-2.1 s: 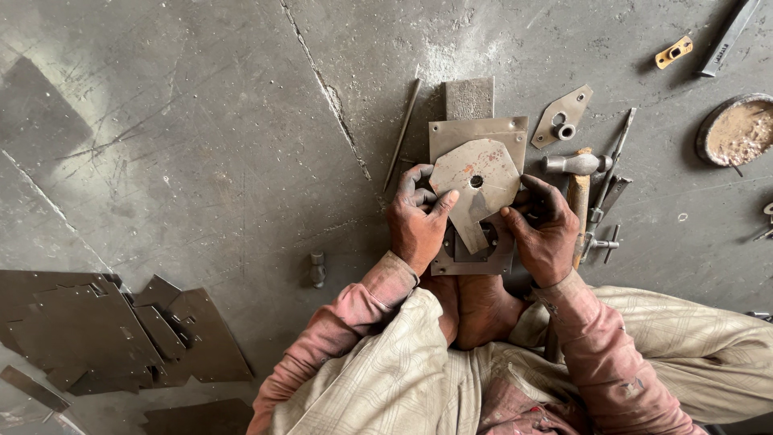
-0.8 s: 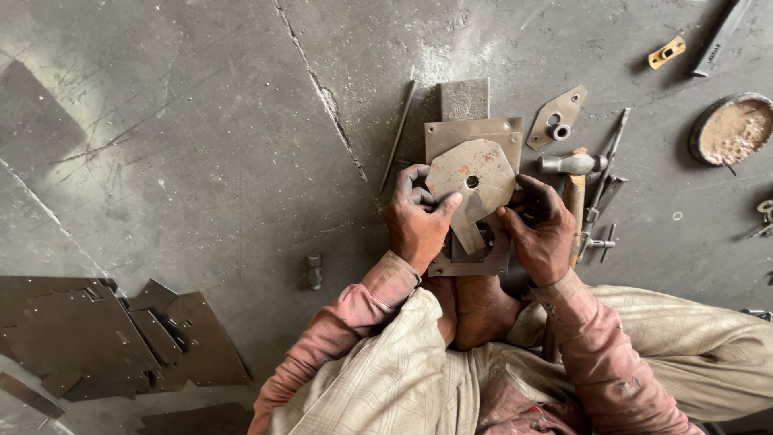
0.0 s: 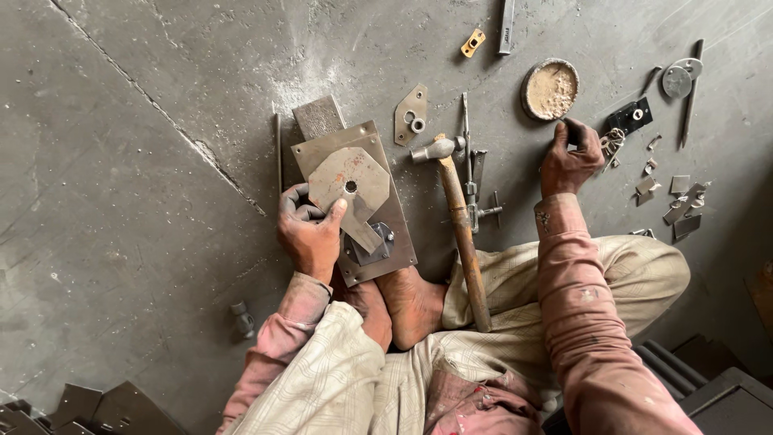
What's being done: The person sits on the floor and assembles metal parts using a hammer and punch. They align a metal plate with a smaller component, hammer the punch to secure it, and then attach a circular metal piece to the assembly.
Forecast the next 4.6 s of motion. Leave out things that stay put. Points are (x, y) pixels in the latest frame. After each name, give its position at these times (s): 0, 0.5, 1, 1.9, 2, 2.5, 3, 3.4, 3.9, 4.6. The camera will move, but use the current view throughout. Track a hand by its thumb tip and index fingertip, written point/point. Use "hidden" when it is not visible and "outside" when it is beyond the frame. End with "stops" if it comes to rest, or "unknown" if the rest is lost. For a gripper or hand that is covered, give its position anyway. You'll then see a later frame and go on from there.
thin marking stick: (562, 118) (560, 126) (384, 215) (382, 220) (382, 221) (381, 222) (381, 221) (381, 221) (365, 232) (362, 234)
right hand: (563, 124)/(567, 123) (572, 132)/(565, 134) (394, 212)/(391, 216) (392, 213)/(390, 219) (392, 213)/(390, 219) (392, 214)/(390, 219) (391, 213)/(389, 219) (391, 213)/(389, 220) (374, 229)/(377, 228) (366, 232)/(368, 230)

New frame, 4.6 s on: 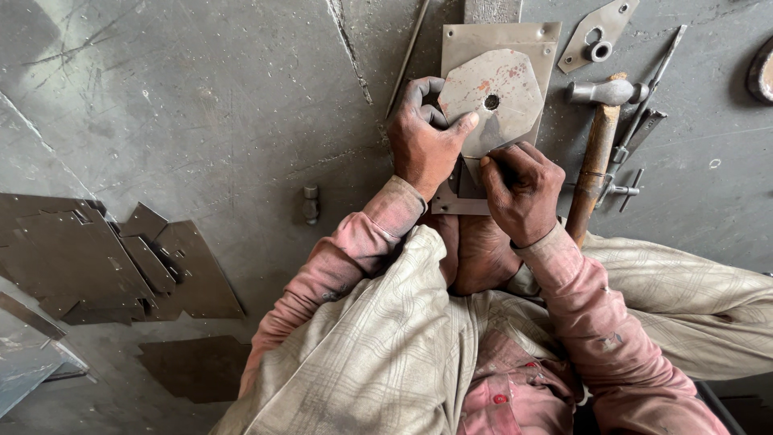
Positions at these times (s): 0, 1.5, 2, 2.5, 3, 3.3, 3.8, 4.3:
octagonal metal plate with tab and center hole: (490, 105) (445, 69) (448, 68) (451, 67) (408, 63) (397, 62) (326, 72) (260, 91)
rectangular lock plate with black box: (490, 121) (490, 121) (490, 121) (490, 121) (490, 121) (490, 121) (487, 105) outside
thin marking stick: (476, 158) (524, 108) (523, 101) (526, 103) outside outside stops
left hand: (475, 117)/(444, 85) (468, 112)/(464, 94) (474, 112)/(467, 94) (476, 112)/(471, 96) (441, 102)/(426, 69) (430, 100)/(418, 71) (367, 105)/(348, 77) (304, 111)/(283, 89)
right hand: (487, 159)/(490, 156) (554, 116)/(547, 116) (550, 112)/(543, 110) (555, 114)/(547, 112) outside outside (503, 173)/(491, 143) outside

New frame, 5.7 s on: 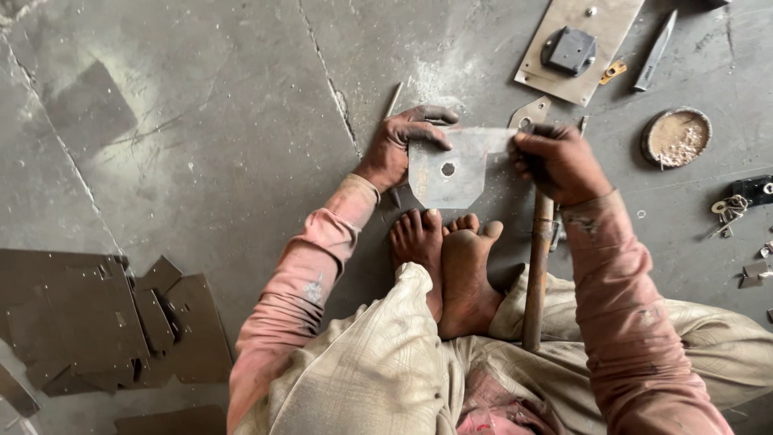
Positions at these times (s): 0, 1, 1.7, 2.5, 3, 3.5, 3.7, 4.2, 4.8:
octagonal metal plate with tab and center hole: (451, 164) (447, 159) (449, 150) (450, 158) (447, 154) (446, 144) (449, 152) (448, 153) (448, 143)
ball-peen hammer with wooden handle: (539, 248) (539, 248) (537, 243) (551, 213) (540, 186) (574, 177) (548, 200) (525, 199) (519, 176)
left hand: (437, 139)/(446, 142) (446, 161)/(447, 122) (445, 153)/(450, 111) (444, 151)/(451, 117) (438, 130)/(436, 117) (438, 146)/(446, 107) (438, 147)/(446, 109) (437, 143)/(447, 108) (429, 137)/(441, 108)
right hand: (520, 135)/(516, 140) (533, 160)/(535, 159) (528, 254)/(558, 237) (544, 240)/(578, 199) (547, 210)/(566, 174) (572, 211)/(558, 204) (547, 224)/(556, 200) (532, 224)/(560, 186) (528, 210)/(529, 167)

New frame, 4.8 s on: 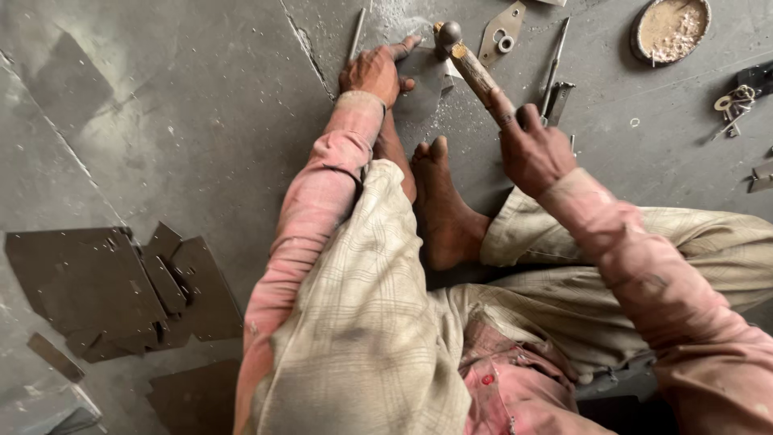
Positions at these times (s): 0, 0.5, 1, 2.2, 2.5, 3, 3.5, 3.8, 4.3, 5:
ball-peen hammer with wooden handle: (498, 105) (501, 120) (566, 105) (502, 140) (519, 99) (505, 112) (556, 107) (536, 114) (530, 132) (477, 118)
left hand: (400, 75)/(409, 41) (408, 76)/(409, 38) (417, 103)/(416, 29) (415, 106)/(413, 35) (416, 109)/(414, 38) (417, 104)/(414, 33) (412, 102)/(410, 30) (410, 105)/(409, 34) (410, 107)/(410, 36) (405, 110)/(408, 38)
right hand: (508, 139)/(503, 90) (506, 158)/(503, 111) (527, 148)/(565, 97) (509, 146)/(521, 100) (518, 133)/(515, 82) (511, 146)/(508, 100) (531, 136)/(553, 85) (514, 141)/(531, 96) (513, 149)/(526, 105) (497, 142)/(487, 99)

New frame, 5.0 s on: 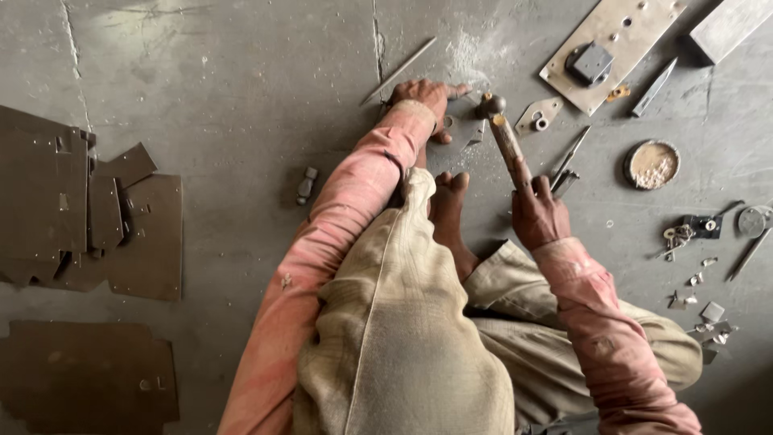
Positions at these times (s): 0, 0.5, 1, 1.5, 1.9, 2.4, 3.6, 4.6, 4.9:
octagonal metal plate with tab and center hole: (459, 118) (461, 114) (459, 117) (451, 112) (456, 119) (457, 130) (462, 121) (487, 119) (488, 119)
ball-peen hammer with wooden handle: (517, 167) (519, 177) (535, 182) (522, 222) (533, 216) (508, 182) (530, 209) (515, 236) (515, 236)
left hand: (442, 143)/(464, 87) (441, 141)/(464, 83) (443, 140)/(467, 83) (438, 122)/(446, 58) (461, 136)/(449, 139) (446, 158)/(471, 83) (463, 154)/(486, 88) (485, 148)/(504, 106) (482, 145)/(504, 108)
right hand: (520, 194)/(528, 155) (521, 205)/(534, 166) (525, 192)/(535, 174) (518, 225)/(533, 193) (522, 232)/(549, 195) (505, 212)/(512, 170) (518, 219)/(545, 180) (511, 239)/(523, 209) (512, 238)/(509, 223)

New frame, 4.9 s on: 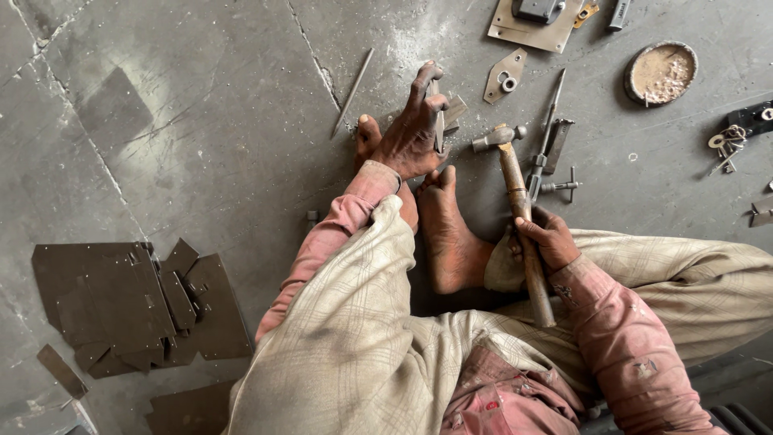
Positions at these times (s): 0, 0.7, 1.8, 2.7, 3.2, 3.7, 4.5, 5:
ball-peen hammer with wooden handle: (523, 215) (520, 219) (566, 125) (526, 164) (507, 158) (526, 157) (496, 158) (500, 165)
left hand: (447, 140)/(444, 102) (442, 142)/(440, 101) (442, 140)/(439, 102) (443, 136)/(440, 93) (438, 143)/(439, 96) (431, 142)/(434, 96) (428, 138)/(435, 98) (434, 130)/(437, 92)
right hand: (518, 220)/(515, 203) (516, 220)/(505, 214) (525, 177)/(544, 163) (504, 187)/(516, 174) (506, 182)/(511, 171) (512, 182)/(514, 182) (504, 185)/(517, 168) (507, 193)/(519, 174)

